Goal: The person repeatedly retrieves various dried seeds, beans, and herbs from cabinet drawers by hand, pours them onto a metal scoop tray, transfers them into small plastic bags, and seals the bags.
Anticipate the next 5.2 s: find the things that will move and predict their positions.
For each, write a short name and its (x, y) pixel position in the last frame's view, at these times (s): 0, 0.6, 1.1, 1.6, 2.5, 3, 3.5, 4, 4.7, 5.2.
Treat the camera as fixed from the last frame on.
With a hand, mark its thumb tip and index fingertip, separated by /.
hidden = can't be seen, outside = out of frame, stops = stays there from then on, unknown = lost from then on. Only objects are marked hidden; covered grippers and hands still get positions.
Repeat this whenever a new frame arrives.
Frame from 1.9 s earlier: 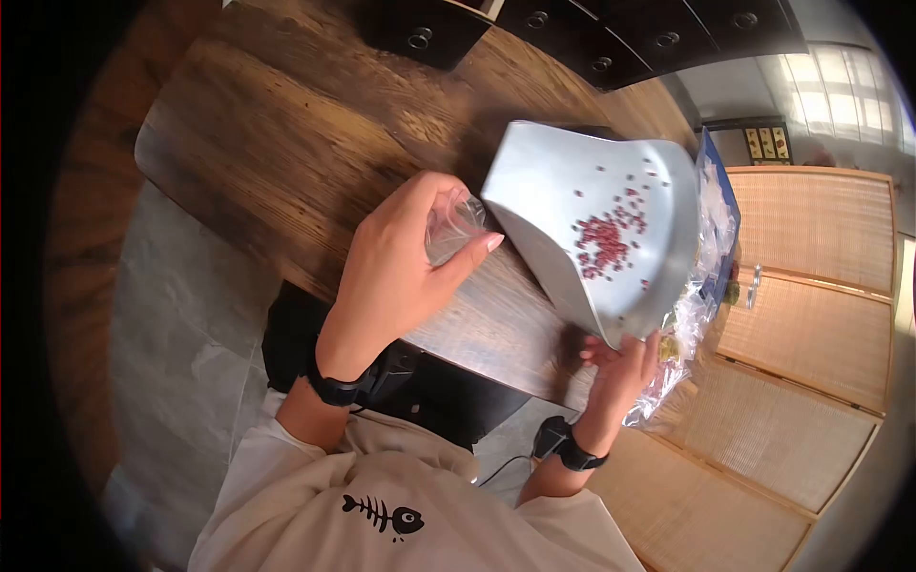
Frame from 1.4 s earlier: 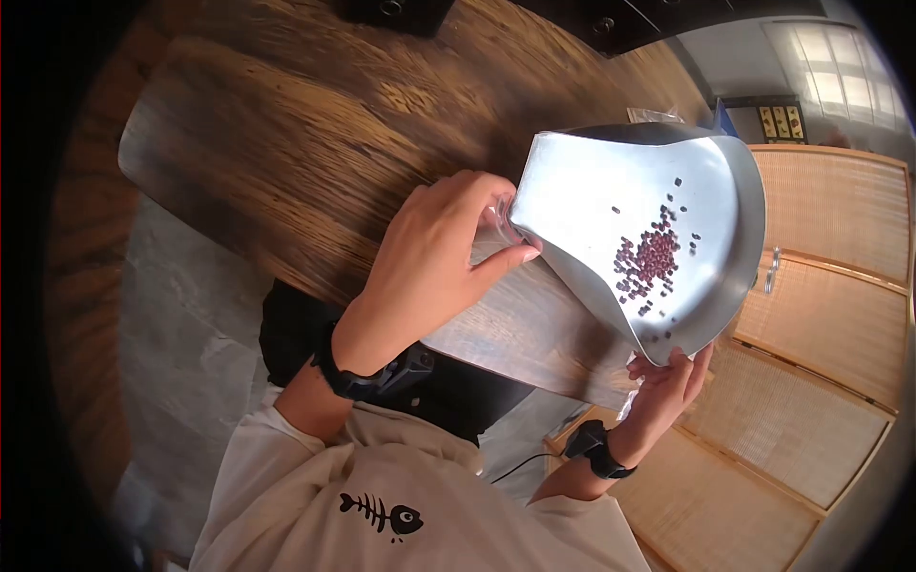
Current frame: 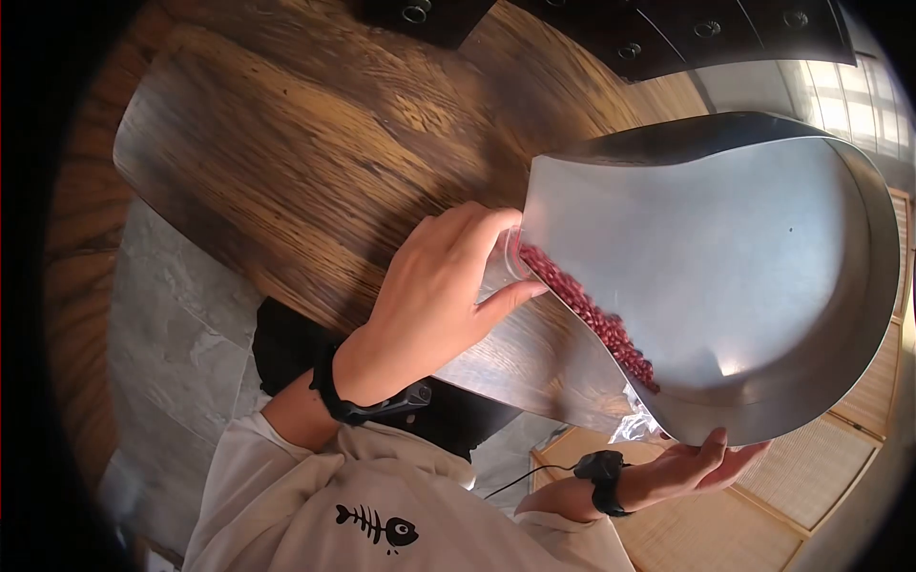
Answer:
metal scoop tray: (723, 272) (721, 271) (719, 272) (721, 267) (612, 199) (586, 211) (585, 224) stops
small clear bag for red beans: (511, 253) (511, 255) (499, 255) (500, 251) (494, 251) (505, 277) (540, 301) (535, 341) (560, 346) (553, 358)
handful of red beans: (590, 315) (577, 308) (552, 290) (488, 253) (481, 266) (482, 280) hidden hidden hidden hidden
left hand: (523, 287)/(519, 219) (520, 287)/(520, 220) (509, 287)/(511, 219) (516, 284)/(518, 215) (510, 257)/(539, 206) (531, 271)/(550, 233) (524, 293)/(548, 273) (546, 352)/(577, 320) (544, 341)/(550, 334) (543, 364)/(557, 354)
right hand: (727, 429)/(770, 413) (727, 435)/(772, 417) (729, 443)/(774, 421) (730, 432)/(773, 414) (630, 331)/(657, 315) (621, 341)/(650, 318) (624, 342)/(646, 316) (544, 352)/(571, 343) (573, 355)/(591, 351) (562, 358)/(581, 357)

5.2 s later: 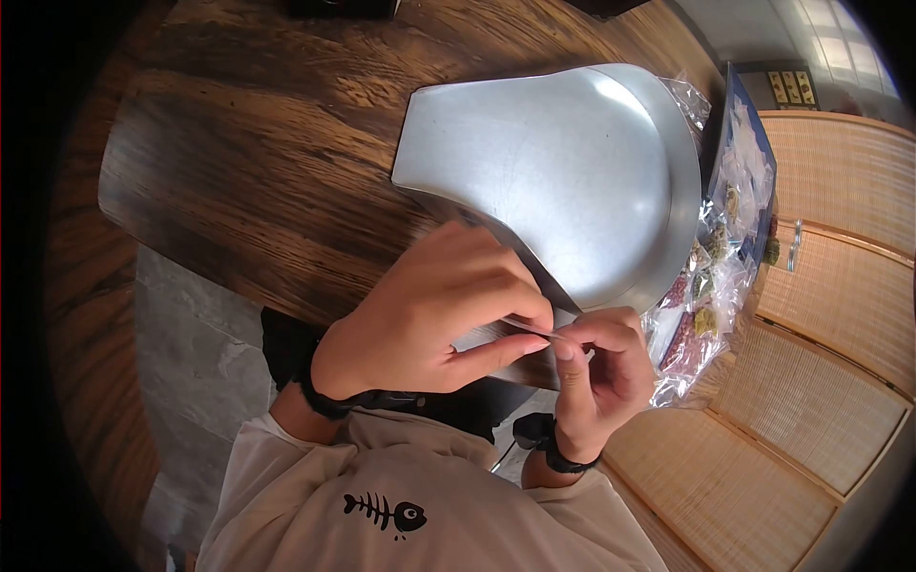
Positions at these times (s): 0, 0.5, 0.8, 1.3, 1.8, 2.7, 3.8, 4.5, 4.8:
small clear bag for red beans: (537, 332) (540, 334) (540, 336) (536, 346) (537, 354) (583, 366) (682, 296) stops
dark drawer of red beans: (342, 7) (342, 7) (342, 7) (342, 7) (342, 7) (342, 7) outside hidden hidden
left hand: (528, 340)/(536, 328) (522, 336)/(531, 328) (521, 337)/(528, 332) (522, 350)/(531, 344) (521, 351)/(530, 345) (514, 346)/(523, 345) outside unknown
right hand: (550, 331)/(571, 328) (551, 337)/(569, 331) (549, 338)/(568, 336) (545, 343)/(564, 338) (537, 348)/(560, 346) (617, 377)/(631, 377) (609, 343)/(609, 338) (608, 345)/(610, 341) unknown

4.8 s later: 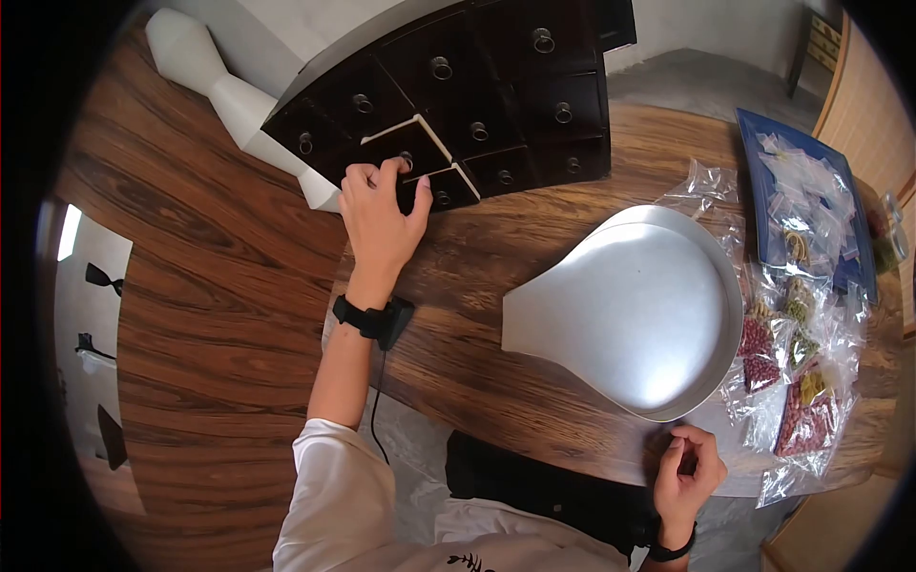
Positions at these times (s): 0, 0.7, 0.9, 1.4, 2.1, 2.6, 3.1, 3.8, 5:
dark drawer of tan seeds: (405, 154) (405, 184) stops
handful of tan seeds: hidden hidden hidden (394, 146) (387, 148) (363, 145) (513, 205) (643, 277) (650, 306)
left hand: (421, 180)/(405, 163) (437, 159)/(415, 145) (450, 167)/(419, 159) (432, 169)/(406, 185) (431, 147)/(386, 186) (394, 116)/(376, 162) (553, 169)/(514, 242) (654, 228)/(668, 268) (494, 253)/(497, 261)

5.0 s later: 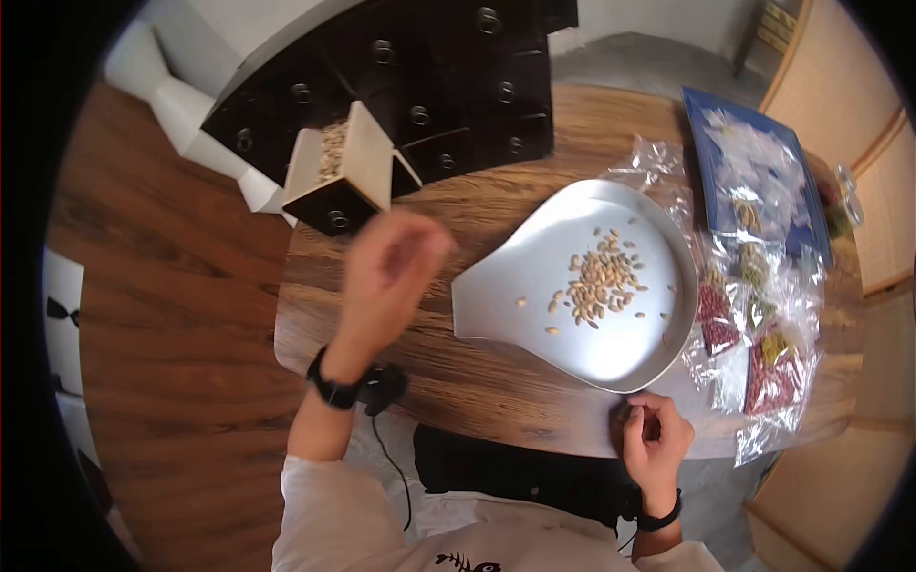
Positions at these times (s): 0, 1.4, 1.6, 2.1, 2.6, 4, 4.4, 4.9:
small clear bag for tan seeds: hidden hidden hidden hidden (727, 381) (580, 428) (580, 424) (574, 423)
left hand: (439, 234)/(443, 243) (375, 284)/(371, 277) (398, 283)/(395, 279) (517, 341)/(524, 324) (533, 360)/(543, 345) (574, 446)/(575, 442) (566, 450)/(566, 445) (575, 458)/(576, 451)
right hand: (638, 406)/(637, 403) (661, 399)/(659, 393) (660, 400)/(659, 393) (661, 399)/(662, 392) (719, 394)/(737, 370) (581, 451)/(585, 442) (594, 443)/(594, 432) (577, 455)/(583, 434)

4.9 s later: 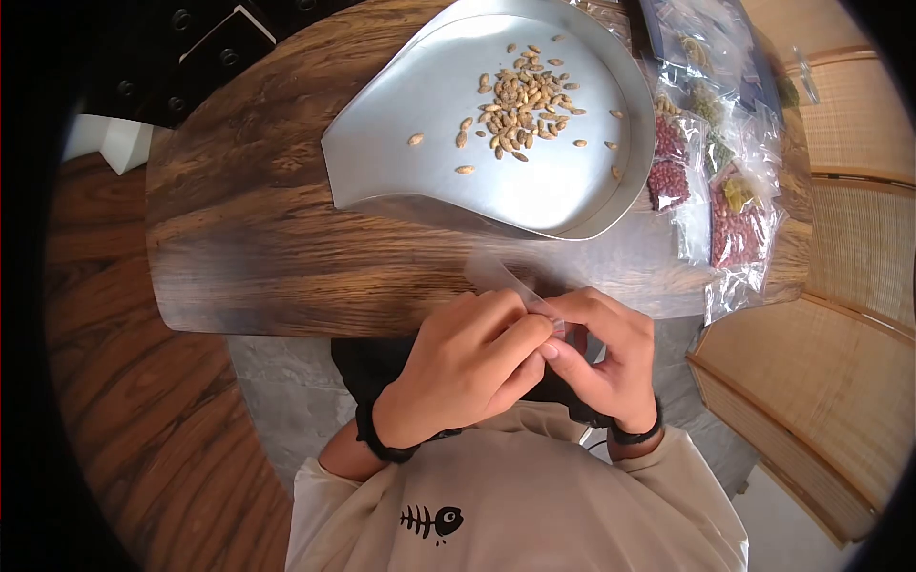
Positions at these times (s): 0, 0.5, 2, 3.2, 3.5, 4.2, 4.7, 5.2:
metal scoop tray: (504, 122) (504, 122) (504, 122) (599, 110) (605, 118) (614, 99) (615, 84) (621, 65)
small clear bag for tan seeds: (518, 293) (522, 295) (472, 297) (402, 211) (404, 219) (403, 220) (398, 215) (396, 216)
handful of tan seeds: (525, 104) (525, 104) (525, 104) (630, 91) (634, 98) (595, 179) (546, 194) (543, 199)
left hand: (536, 343)/(538, 335) (531, 336)/(524, 344) (502, 339)/(469, 257) (421, 217)/(383, 177) (428, 220)/(391, 183) (431, 226)/(389, 183) (426, 225)/(384, 167) (430, 224)/(379, 168)
right hand: (539, 339)/(542, 309) (552, 318)/(565, 303) (625, 250)/(638, 218) (700, 244)/(717, 197) (700, 251)/(718, 204) (718, 252)/(755, 202) (727, 249)/(773, 195) (749, 263)/(812, 219)

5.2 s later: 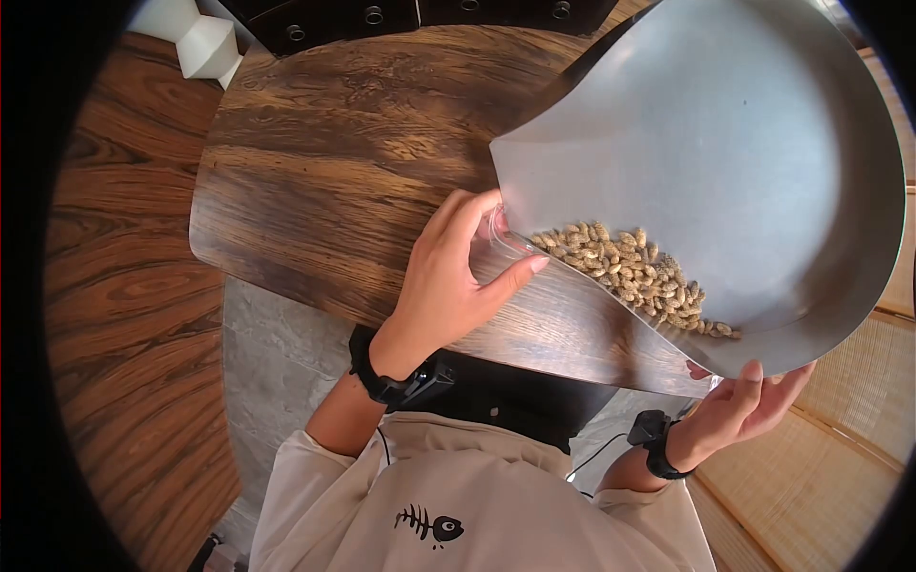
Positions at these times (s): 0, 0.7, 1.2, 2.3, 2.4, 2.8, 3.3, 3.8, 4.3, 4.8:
metal scoop tray: (716, 183) (722, 181) (717, 168) (706, 167) (704, 167) (704, 161) (722, 161) stops
small clear bag for tan seeds: (495, 240) (493, 244) (486, 245) (487, 242) (486, 242) (484, 242) (486, 248) (474, 242) stops
handful of tan seeds: (630, 272) (626, 276) (629, 277) (606, 262) (582, 252) (548, 243) (539, 245) (519, 243) stops
left hand: (538, 262)/(511, 196) (538, 263)/(507, 192) (534, 264)/(504, 193) (534, 262)/(504, 187) (534, 262)/(502, 187) (534, 260)/(501, 190) (531, 265)/(506, 189) (523, 261)/(487, 184) (525, 264)/(492, 183) (530, 263)/(497, 186)
right hand: (764, 359)/(816, 336) (770, 367)/(826, 346) (779, 361)/(832, 338) (780, 379)/(809, 334) (780, 379)/(809, 333) (785, 380)/(812, 334) (799, 385)/(818, 341) (801, 394)/(827, 348) (809, 395)/(830, 346) (801, 395)/(819, 355)

